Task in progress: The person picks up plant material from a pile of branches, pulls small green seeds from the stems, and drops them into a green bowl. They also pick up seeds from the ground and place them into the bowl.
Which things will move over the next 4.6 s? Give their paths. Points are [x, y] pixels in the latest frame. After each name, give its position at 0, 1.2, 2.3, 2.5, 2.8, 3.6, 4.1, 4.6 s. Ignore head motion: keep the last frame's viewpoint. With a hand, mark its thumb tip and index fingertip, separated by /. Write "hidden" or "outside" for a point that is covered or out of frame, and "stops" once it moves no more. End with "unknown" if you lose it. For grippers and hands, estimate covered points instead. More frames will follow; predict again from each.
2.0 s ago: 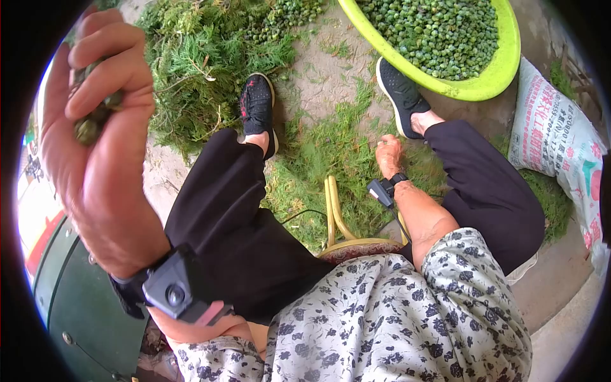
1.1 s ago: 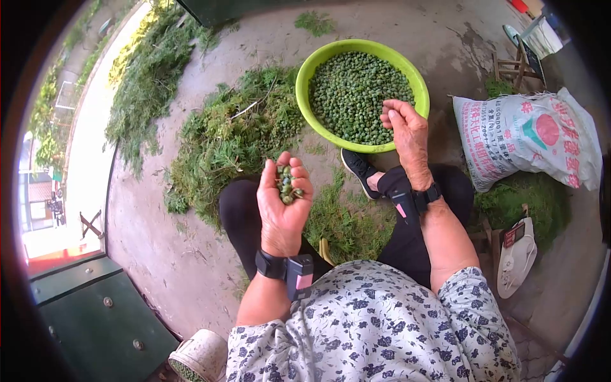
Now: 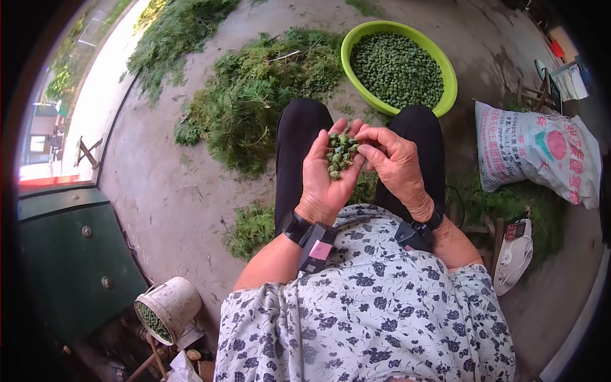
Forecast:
handful of green seeds: [340, 154] [351, 162] [344, 156] [346, 157] [350, 159] [353, 174] [349, 154] [347, 151]
left hand: [322, 132]/[342, 121] [336, 142]/[356, 136] [328, 135]/[346, 128] [331, 136]/[351, 130] [333, 137]/[354, 131] [338, 137]/[370, 140] [330, 133]/[355, 125] [328, 131]/[351, 120]
right hand: [361, 149]/[359, 139] [371, 148]/[371, 139] [364, 168]/[365, 154] [361, 167]/[360, 158] [384, 142]/[385, 137] [358, 160]/[354, 150] [391, 138]/[388, 133] [366, 159]/[366, 146]

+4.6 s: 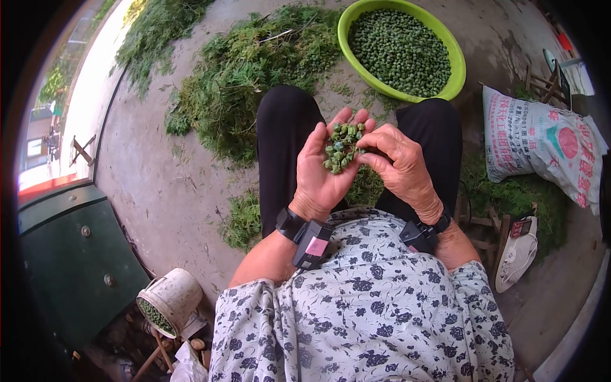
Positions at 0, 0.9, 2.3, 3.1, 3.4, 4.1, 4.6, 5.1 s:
handful of green seeds: [342, 146] [345, 148] [355, 162] [357, 166] [347, 157] [347, 158] [355, 159] [366, 163]
left hand: [320, 123]/[347, 109] [325, 124]/[350, 112] [360, 142]/[363, 142] [354, 140]/[366, 144] [334, 129]/[357, 131] [337, 131]/[353, 128] [351, 137]/[364, 131] [370, 154]/[381, 135]
right hand: [364, 158]/[364, 142] [371, 146]/[370, 138] [373, 146]/[369, 140] [370, 145]/[367, 140] [390, 135]/[387, 127] [385, 136]/[376, 132] [391, 123]/[370, 135] [390, 127]/[373, 136]

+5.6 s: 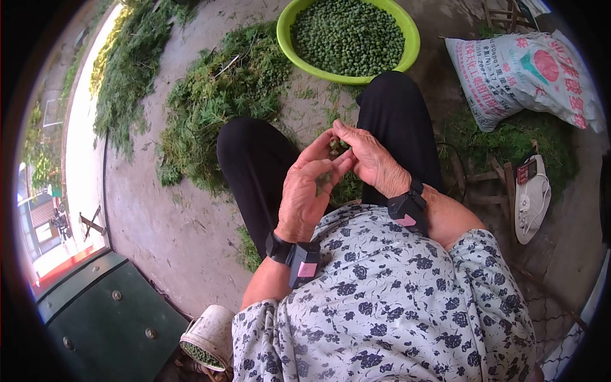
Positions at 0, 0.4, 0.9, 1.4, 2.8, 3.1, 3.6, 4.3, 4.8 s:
handful of green seeds: [323, 178] [305, 175] [311, 174] [302, 163] stops
small bunch of green seeds: [337, 146] [345, 143] [362, 49] hidden hidden hidden hidden hidden hidden
left hand: [329, 163]/[334, 135] [300, 148]/[307, 138] [295, 150]/[314, 147] [274, 144]/[301, 127] [278, 142]/[308, 125] stops
right hand: [339, 120]/[327, 136] [350, 113]/[333, 130] [393, 24]/[360, 36] [409, 30]/[363, 28] [325, 132]/[316, 123] [318, 143]/[314, 135] [324, 136]/[317, 130] stops

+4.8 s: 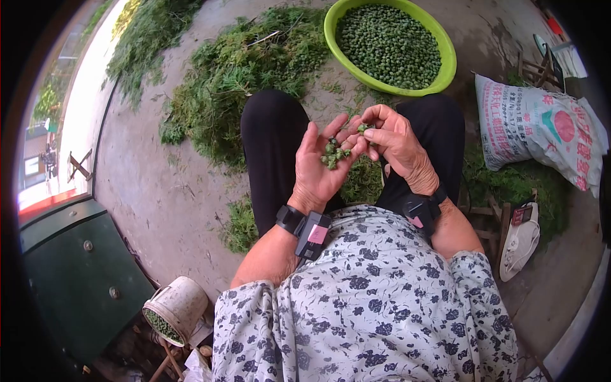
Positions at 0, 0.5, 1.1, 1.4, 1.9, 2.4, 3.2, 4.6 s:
left hand: [312, 123]/[347, 117] [310, 125]/[343, 119] [312, 125]/[342, 118] [312, 124]/[343, 118] [312, 126]/[343, 122] [312, 126]/[339, 128] [315, 124]/[344, 122] [317, 128]/[342, 134]
right hand: [365, 132]/[360, 124] [356, 149]/[351, 140] [353, 144]/[350, 141] [350, 150]/[346, 139] [350, 148]/[349, 140] [352, 139]/[349, 136] [347, 143]/[346, 133] [356, 136]/[355, 131]

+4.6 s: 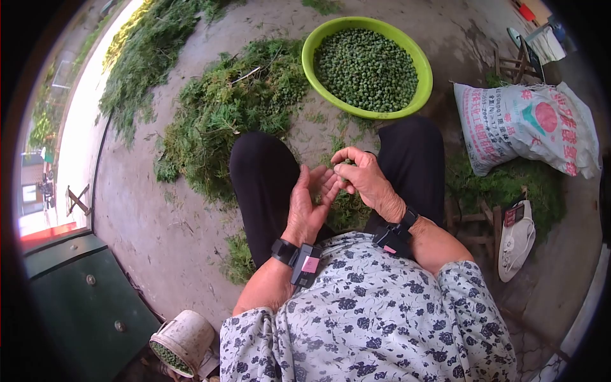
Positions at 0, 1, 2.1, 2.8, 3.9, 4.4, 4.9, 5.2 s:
handful of green seeds: [316, 197] [313, 187] [315, 187] [312, 188] [316, 194] [320, 182] [300, 115] [308, 83]
left hand: [300, 165]/[324, 168] [280, 162]/[317, 148] [284, 161]/[324, 150] [282, 162]/[321, 150] [279, 164]/[318, 151] [273, 164]/[314, 150] [284, 93]/[307, 98] [300, 66]/[316, 72]
right hand: [337, 169]/[335, 165] [383, 83]/[378, 76] [330, 174]/[323, 170] [336, 167]/[333, 165] [315, 203]/[308, 190] [326, 191]/[315, 182] [405, 78]/[401, 76] [401, 66]/[398, 65]

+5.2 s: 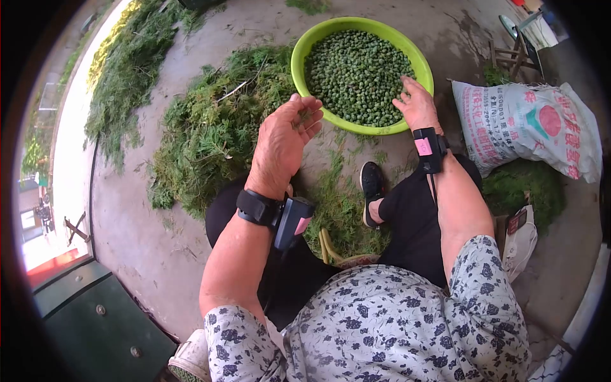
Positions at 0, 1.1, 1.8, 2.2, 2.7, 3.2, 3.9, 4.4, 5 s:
single green seed with stem: hidden hidden hidden hidden [344, 73] [328, 97] [332, 114] [372, 97] hidden
left hand: [293, 99]/[313, 102] [370, 152]/[371, 157] [375, 158]/[374, 153] [372, 153]/[372, 147] [353, 121]/[352, 112] [326, 95]/[329, 102] [336, 111]/[338, 103] [354, 120]/[358, 121] [364, 126]/[370, 124]
right hand: [405, 80]/[401, 77] [356, 97]/[352, 97] [367, 72]/[365, 69] [359, 72]/[359, 68] [348, 72]/[343, 72] [332, 93]/[327, 96] [337, 102]/[327, 117] [373, 77]/[362, 87] [337, 102]/[335, 86]

